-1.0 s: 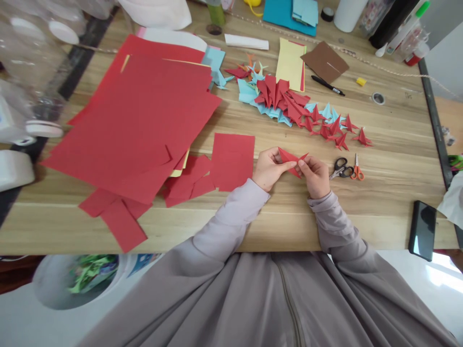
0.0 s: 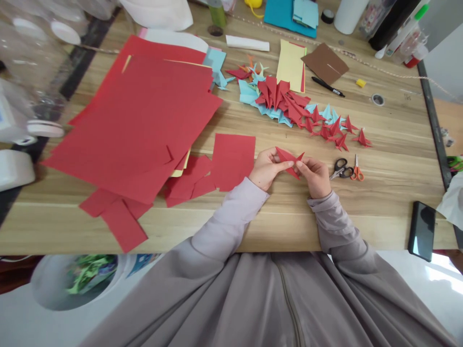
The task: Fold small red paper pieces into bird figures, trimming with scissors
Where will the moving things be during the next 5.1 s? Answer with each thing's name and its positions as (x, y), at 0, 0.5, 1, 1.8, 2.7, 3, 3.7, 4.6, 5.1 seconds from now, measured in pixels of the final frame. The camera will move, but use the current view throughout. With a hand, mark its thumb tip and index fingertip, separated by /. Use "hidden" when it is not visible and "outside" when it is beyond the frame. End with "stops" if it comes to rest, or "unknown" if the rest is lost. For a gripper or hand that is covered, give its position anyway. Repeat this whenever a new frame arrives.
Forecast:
small red folded paper bird: (290, 161) (294, 163) (293, 162) (290, 160) (307, 158) (307, 161) (304, 164) (301, 165) (300, 165)
left hand: (298, 163)/(291, 155) (302, 169)/(295, 158) (299, 164)/(293, 157) (294, 157)/(290, 155) (295, 158)/(297, 151) (298, 169)/(303, 165) (300, 159)/(295, 161) (300, 158)/(290, 159) (299, 158)/(289, 159)
right hand: (297, 161)/(296, 168) (304, 156)/(301, 170) (299, 160)/(300, 171) (295, 163)/(295, 168) (304, 156)/(304, 158) (303, 159)/(304, 160) (301, 162)/(301, 162) (297, 163)/(299, 166) (295, 164)/(295, 166)

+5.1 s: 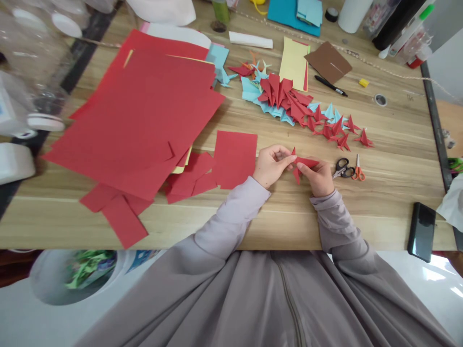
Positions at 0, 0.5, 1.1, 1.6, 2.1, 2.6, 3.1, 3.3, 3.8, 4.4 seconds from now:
left hand: (301, 156)/(291, 158) (301, 156)/(292, 157) (302, 158)/(295, 164) (302, 158)/(295, 166) (306, 160)/(293, 167) (303, 155)/(295, 168) (301, 156)/(297, 161) (298, 150)/(295, 160) (300, 151)/(293, 156) (304, 159)/(298, 159)

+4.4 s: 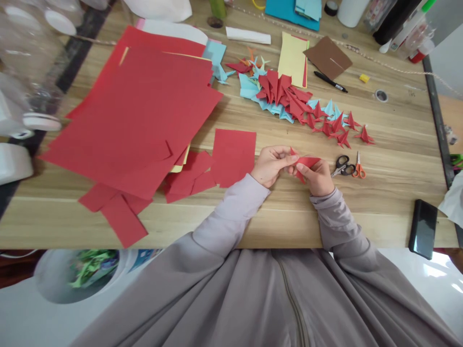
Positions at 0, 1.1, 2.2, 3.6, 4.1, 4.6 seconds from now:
small red folded paper bird: (303, 162) (303, 160) (303, 155) stops
right hand: (296, 164)/(294, 171) (297, 161)/(296, 162) (300, 156)/(297, 155) (301, 156)/(298, 159) (296, 161)/(298, 167) (296, 160)/(298, 167)

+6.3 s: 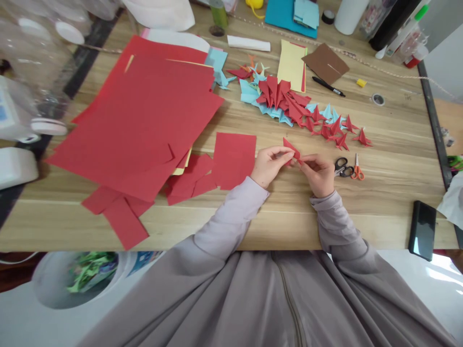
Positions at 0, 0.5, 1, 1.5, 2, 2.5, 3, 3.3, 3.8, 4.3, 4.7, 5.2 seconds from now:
left hand: (296, 154)/(295, 153) (299, 165)/(294, 150) (299, 164)/(295, 151) (297, 155)/(296, 154) (297, 156)/(297, 154) (297, 157)/(298, 156) (297, 157)/(298, 154) (295, 158)/(294, 151) (299, 160)/(295, 156) stops

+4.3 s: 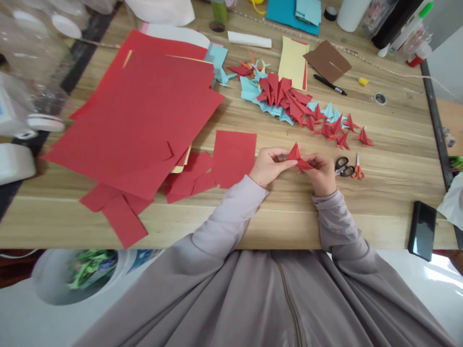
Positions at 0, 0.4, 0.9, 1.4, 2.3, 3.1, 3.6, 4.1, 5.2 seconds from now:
small red folded paper bird: (298, 158) (298, 158) (294, 156) (296, 157) (292, 154) (290, 158) (290, 157) (289, 155) (294, 152)
right hand: (296, 164)/(300, 163) (297, 162)/(300, 165) (305, 157)/(298, 162) (299, 159)/(299, 162) (295, 162)/(295, 167) (292, 165)/(291, 170) (300, 157)/(296, 168) (301, 157)/(300, 163) (300, 157)/(303, 157)

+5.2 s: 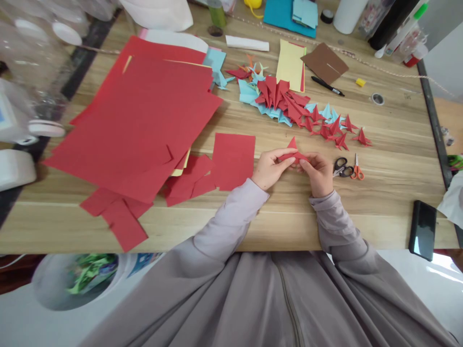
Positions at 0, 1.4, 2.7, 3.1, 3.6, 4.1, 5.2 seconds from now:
right hand: (299, 159)/(302, 158) (302, 158)/(301, 159) (299, 159)/(300, 159) (294, 163)/(296, 163) (293, 164)/(296, 165) (290, 165)/(291, 166) (291, 166)/(294, 169)

